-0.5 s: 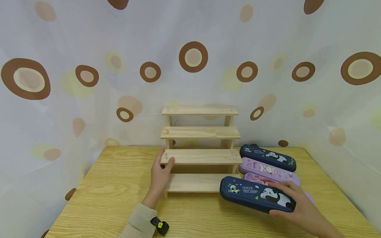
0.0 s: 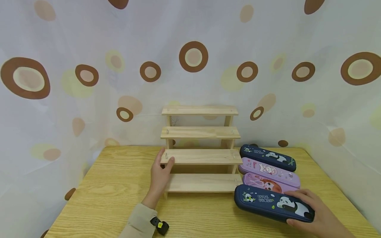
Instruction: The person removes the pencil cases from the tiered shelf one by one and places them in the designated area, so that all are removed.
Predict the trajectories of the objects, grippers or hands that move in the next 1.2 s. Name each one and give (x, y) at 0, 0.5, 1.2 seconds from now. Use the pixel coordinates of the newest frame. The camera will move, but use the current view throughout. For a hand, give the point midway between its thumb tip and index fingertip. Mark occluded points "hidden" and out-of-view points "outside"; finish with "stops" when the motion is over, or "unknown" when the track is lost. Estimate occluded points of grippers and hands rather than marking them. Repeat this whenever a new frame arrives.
dark blue panda pencil case: (274, 204) (284, 210) (279, 212)
right hand: (286, 201) (295, 206) (292, 210)

